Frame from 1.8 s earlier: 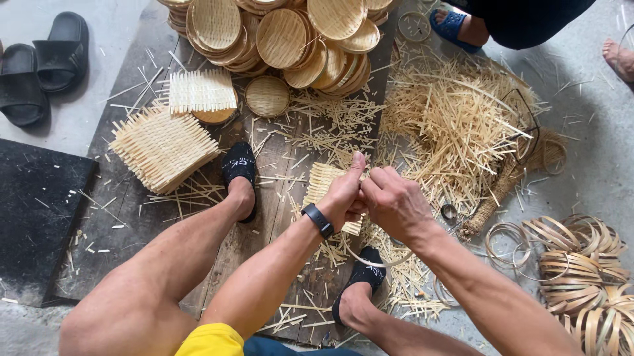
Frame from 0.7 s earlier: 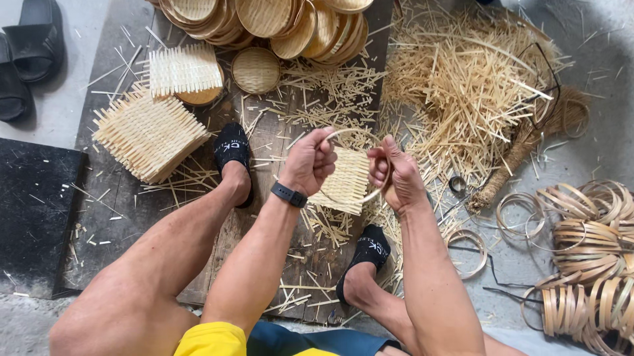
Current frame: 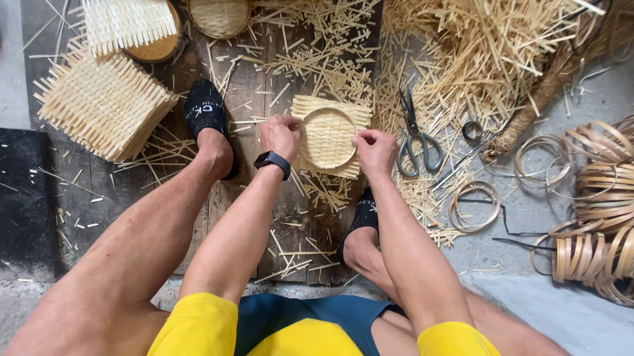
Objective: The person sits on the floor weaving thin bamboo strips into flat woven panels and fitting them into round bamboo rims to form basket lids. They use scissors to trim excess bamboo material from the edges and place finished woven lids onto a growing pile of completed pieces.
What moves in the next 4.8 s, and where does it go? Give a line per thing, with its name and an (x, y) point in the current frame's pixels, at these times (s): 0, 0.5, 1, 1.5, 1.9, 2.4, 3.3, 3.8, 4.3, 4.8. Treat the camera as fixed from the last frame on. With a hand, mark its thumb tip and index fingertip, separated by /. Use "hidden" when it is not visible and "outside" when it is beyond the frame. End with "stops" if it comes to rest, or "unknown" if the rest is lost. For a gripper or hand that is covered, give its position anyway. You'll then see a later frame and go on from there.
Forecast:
thin bamboo rim ring: (328, 137) (330, 142) (331, 147) (331, 138) (333, 134) (336, 136) (334, 121) (326, 123) (324, 125) (355, 119)
woven bamboo panel: (330, 136) (330, 136) (330, 136) (330, 136) (330, 136) (338, 131) (334, 124) (327, 126) (325, 127) (354, 118)
left hand: (297, 128)/(298, 120) (303, 134)/(299, 130) (303, 138)/(298, 133) (303, 133)/(298, 128) (307, 129)/(300, 125) (337, 107)/(335, 101) (335, 84)/(329, 89) (308, 93)/(302, 91) (307, 100)/(307, 109) (345, 128)/(346, 118)
right hand: (357, 139)/(359, 135) (357, 146)/(360, 141) (359, 146)/(361, 145) (357, 137)/(360, 133) (356, 131)/(361, 128) (324, 156)/(325, 169) (350, 99)/(355, 109) (313, 91)/(325, 97) (310, 93)/(323, 98) (513, 151)/(523, 144)

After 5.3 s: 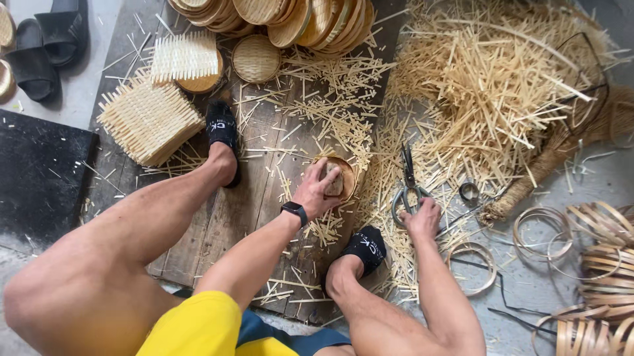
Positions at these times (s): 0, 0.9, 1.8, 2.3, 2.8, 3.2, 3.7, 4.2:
large metal scissors: (410, 186) (374, 205) (379, 192) (381, 192) stops
left hand: (336, 202)/(338, 169) (342, 190)/(333, 158) (341, 195)/(342, 163) (339, 189)/(336, 155) (326, 188)/(342, 159) (326, 193)/(343, 162) (335, 196)/(334, 167) (341, 197)/(336, 165)
right hand: (402, 213)/(423, 201) (366, 213)/(389, 209) (387, 202)/(401, 202) (386, 203)/(404, 201) (397, 204)/(404, 203) (396, 204)/(403, 203) (377, 207)/(401, 199) (383, 211)/(400, 203)

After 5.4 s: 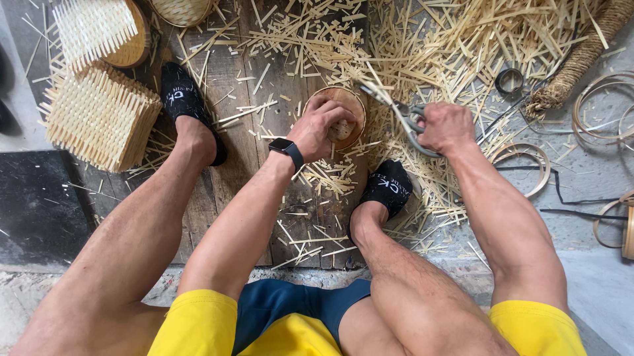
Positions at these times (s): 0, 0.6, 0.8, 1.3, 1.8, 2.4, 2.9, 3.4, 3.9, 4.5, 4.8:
thin bamboo rim ring: (336, 117) (352, 112) (349, 121) (338, 127) (337, 133) (334, 135) (350, 114) (344, 101) outside hidden hidden
woven bamboo panel: (336, 117) (352, 112) (349, 121) (338, 127) (337, 133) (334, 135) (350, 114) (344, 101) outside hidden hidden
round wooden mold: (339, 121) (345, 137) (345, 141) (337, 123) (336, 133) (333, 135) (356, 136) (349, 123) (381, 133) (335, 119) (325, 113)
large metal scissors: (404, 114) (439, 101) stops
left hand: (336, 146)/(352, 120) (344, 105)/(344, 96) (339, 107)/(338, 100) (314, 104)/(319, 103) (316, 136)/(315, 137) (318, 147)/(316, 135) (342, 118)/(343, 105) (337, 94)/(340, 90) outside (323, 104)/(326, 105) (223, 95)/(205, 63)
right hand: (428, 127)/(434, 130) (368, 125)/(371, 111) (365, 128)/(367, 120) (366, 125)/(359, 127) (360, 139)/(357, 143) (356, 144)/(352, 148) (347, 134)/(353, 137) (348, 130)/(353, 132) (398, 131)/(384, 120) (369, 116)/(353, 115) (350, 122)/(347, 121)

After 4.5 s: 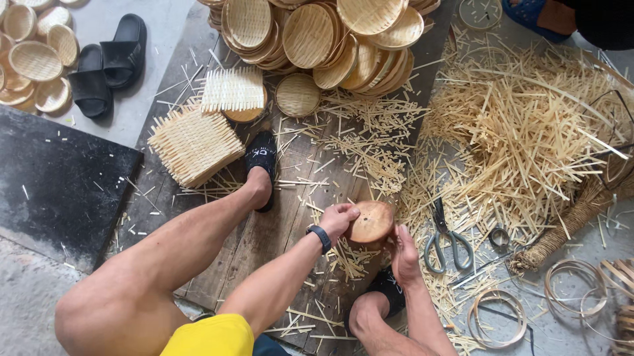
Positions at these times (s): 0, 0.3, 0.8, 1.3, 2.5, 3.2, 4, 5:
woven bamboo panel: (195, 140) (195, 140) (194, 137) (310, 131) (364, 220) (365, 225) (362, 230) (354, 231)
thin bamboo rim ring: (497, 318) (497, 318) (497, 318) (497, 318) (497, 318) (497, 318) (497, 318) (446, 263)
left hand: (360, 209)/(360, 210) (294, 174)/(294, 150) (198, 145)/(199, 141) (300, 163)/(304, 165) (339, 216)/(334, 207) (339, 220)/(325, 205) (340, 256)/(339, 260) (428, 282)/(436, 273)
right hand: (396, 229)/(382, 225) (377, 229)/(372, 228) (378, 233)/(372, 236) (401, 235)/(389, 230) (380, 233)/(386, 229) (379, 238)/(385, 235) (375, 241)/(383, 237) (462, 304)/(476, 284)

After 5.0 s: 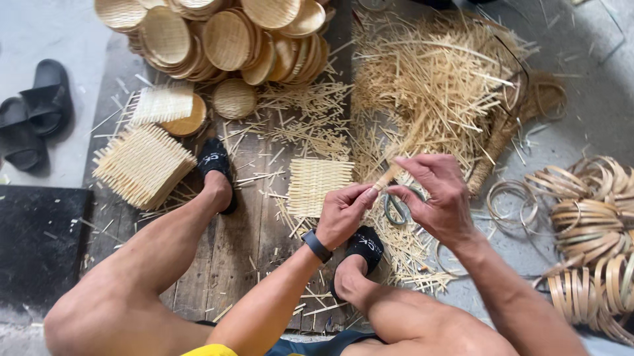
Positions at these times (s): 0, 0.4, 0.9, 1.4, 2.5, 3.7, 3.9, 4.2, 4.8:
thin bamboo rim ring: (388, 178) (346, 209) (312, 173) (309, 173) (315, 189) stops
left hand: (375, 192)/(381, 186) (315, 129)/(326, 166) (279, 118)/(294, 139) (288, 135)/(284, 150) (292, 179)/(289, 176) (290, 188)/(286, 184) (292, 185)/(287, 182) (293, 188)/(288, 183) (320, 168)/(321, 163)
right hand: (396, 188)/(401, 169) (328, 171)/(329, 161) (299, 135)/(302, 135) (334, 136)/(335, 159) (338, 182)/(340, 176) (337, 193)/(341, 188) (337, 191)/(340, 188) (339, 194)/(341, 190) (308, 208)/(307, 222)

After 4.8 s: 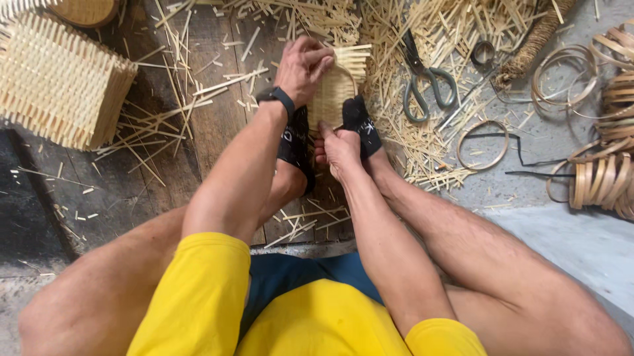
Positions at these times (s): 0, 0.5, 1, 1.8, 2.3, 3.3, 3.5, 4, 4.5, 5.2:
round wooden mold: hidden hidden hidden (344, 75) (348, 53) (346, 66) (348, 70) (341, 68) (340, 68) (337, 74)
large metal scissors: (422, 78) (422, 78) (422, 78) (425, 63) (422, 86) (394, 82) (383, 75) (385, 75) (381, 74) (381, 78)
woven bamboo panel: (335, 84) (333, 83) (329, 76) (350, 76) (354, 43) (348, 58) (352, 61) (344, 59) (343, 58) (344, 66)
thin bamboo rim ring: (330, 96) (329, 92) (329, 79) (340, 76) (344, 52) (342, 66) (345, 69) (337, 66) (335, 66) (333, 73)
left hand: (331, 61)/(331, 52) (332, 47)/(324, 51) (336, 39)/(332, 41) (353, 99)/(340, 55) (349, 66)/(352, 18) (341, 86)/(348, 48) (343, 89)/(357, 52) (346, 94)/(350, 47) (348, 91)/(336, 39) (345, 93)/(325, 56)
right hand: (320, 121)/(319, 138) (340, 94)/(343, 107) (354, 52)/(361, 62) (425, 85)/(448, 68) (410, 99)/(421, 107) (412, 87)/(422, 83) (401, 81)/(415, 77) (401, 78)/(412, 71) (405, 78)/(411, 69) (399, 86)/(411, 72)

